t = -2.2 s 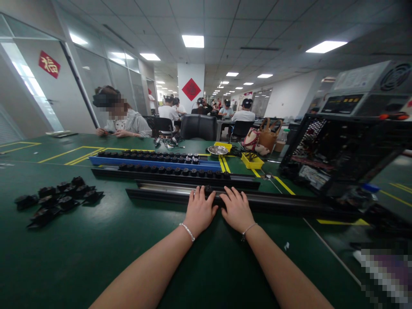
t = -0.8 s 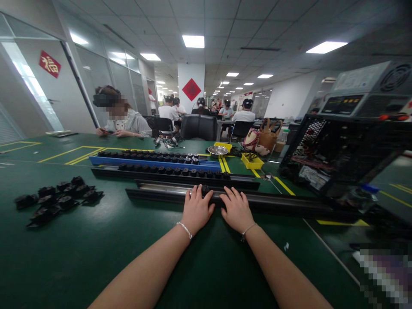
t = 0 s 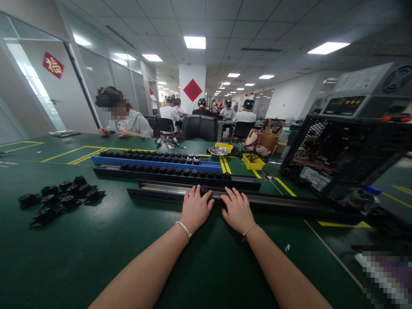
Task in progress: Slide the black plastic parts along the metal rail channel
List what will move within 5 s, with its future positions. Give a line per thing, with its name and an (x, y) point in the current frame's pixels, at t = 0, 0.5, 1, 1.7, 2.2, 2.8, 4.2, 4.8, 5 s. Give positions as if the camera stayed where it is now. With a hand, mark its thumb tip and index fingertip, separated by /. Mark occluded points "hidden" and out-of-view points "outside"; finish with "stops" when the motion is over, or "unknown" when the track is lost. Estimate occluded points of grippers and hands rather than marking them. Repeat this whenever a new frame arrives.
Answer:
black plastic socket part: (204, 190) (201, 189) (197, 188) (192, 188) (187, 187) (184, 187) (178, 186) (173, 186) (172, 186)
left hand: (213, 200)/(211, 190) (210, 198)/(208, 190) (206, 196)/(204, 190) (200, 194)/(199, 190) (194, 192)/(194, 190) (190, 192)/(191, 189) (184, 190)/(185, 188) (179, 189)/(181, 187) (179, 188)/(180, 187)

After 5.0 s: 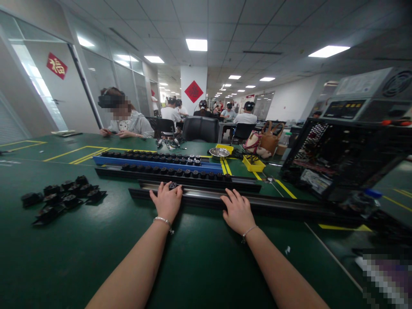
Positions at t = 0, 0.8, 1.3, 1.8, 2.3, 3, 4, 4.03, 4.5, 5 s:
black plastic socket part: (173, 186) (166, 185) (162, 184) (158, 184) (154, 184) (150, 183) (144, 183) (144, 183) (142, 182) (139, 182)
left hand: (179, 188)/(181, 188) (171, 186)/(173, 187) (169, 186)/(169, 187) (164, 184)/(163, 185) (160, 184)/(159, 184) (157, 183)/(155, 182) (151, 181)/(151, 182) (151, 181)/(150, 182) (148, 180)/(144, 179) (144, 183)/(148, 181)

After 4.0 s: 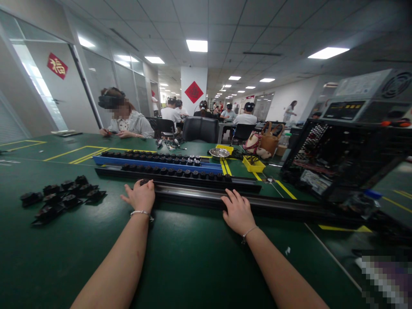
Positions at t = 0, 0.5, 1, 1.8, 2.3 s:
black plastic socket part: (144, 183) (142, 183) (139, 182) (137, 182) (133, 182)
left hand: (151, 181)/(150, 182) (148, 180)/(144, 180) (144, 183)/(148, 181) (143, 182)/(146, 182) (139, 181)/(142, 182)

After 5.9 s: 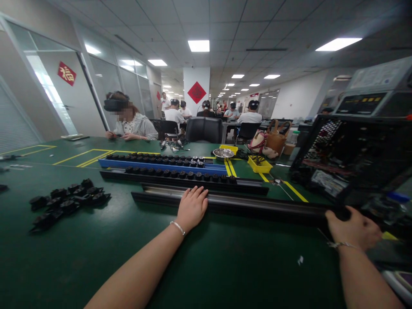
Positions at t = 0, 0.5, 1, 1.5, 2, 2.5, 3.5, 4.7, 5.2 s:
black plastic socket part: hidden (338, 212) (323, 210) (318, 210) (308, 208) (300, 206) (277, 203) (264, 202) (260, 202)

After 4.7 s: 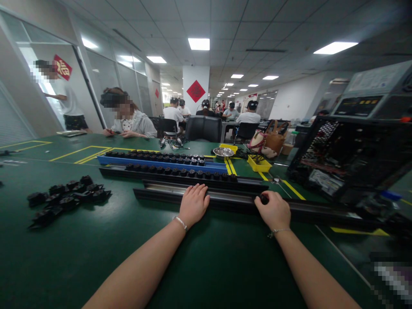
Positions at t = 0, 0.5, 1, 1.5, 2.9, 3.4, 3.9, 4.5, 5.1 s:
black plastic socket part: (265, 199) (261, 199) (254, 198) (252, 198) (228, 195) (222, 193) (216, 193) (214, 193) (211, 192)
left hand: (209, 196)/(209, 188) (209, 196)/(209, 189) (208, 196)/(209, 188) (208, 196)/(209, 188) (208, 196)/(209, 188) (208, 196)/(208, 185) (215, 205)/(219, 190) (216, 208)/(221, 195) (215, 207)/(219, 195)
right hand: (258, 197)/(261, 196) (254, 197)/(257, 196) (249, 196)/(251, 194) (246, 196)/(249, 194) (235, 202)/(231, 193) (230, 205)/(226, 195) (227, 210)/(219, 196) (230, 208)/(227, 194) (230, 209)/(228, 197)

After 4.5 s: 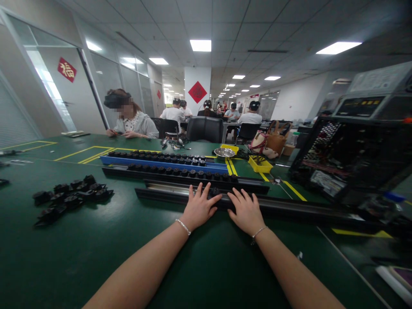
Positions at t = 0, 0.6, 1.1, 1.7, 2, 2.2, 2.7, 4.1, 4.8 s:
black plastic socket part: (214, 193) (211, 192) (208, 192) (203, 190) (201, 190) (201, 190) (198, 189) (193, 188) (188, 187)
left hand: (216, 208)/(221, 195) (215, 207)/(219, 195) (215, 205)/(216, 195) (209, 198)/(211, 193) (207, 197)/(210, 193) (205, 196)/(208, 193) (202, 195)/(206, 192) (202, 197)/(201, 190) (197, 193)/(196, 189)
right hand: (231, 209)/(228, 194) (231, 209)/(228, 197) (231, 208)/(230, 202) stops

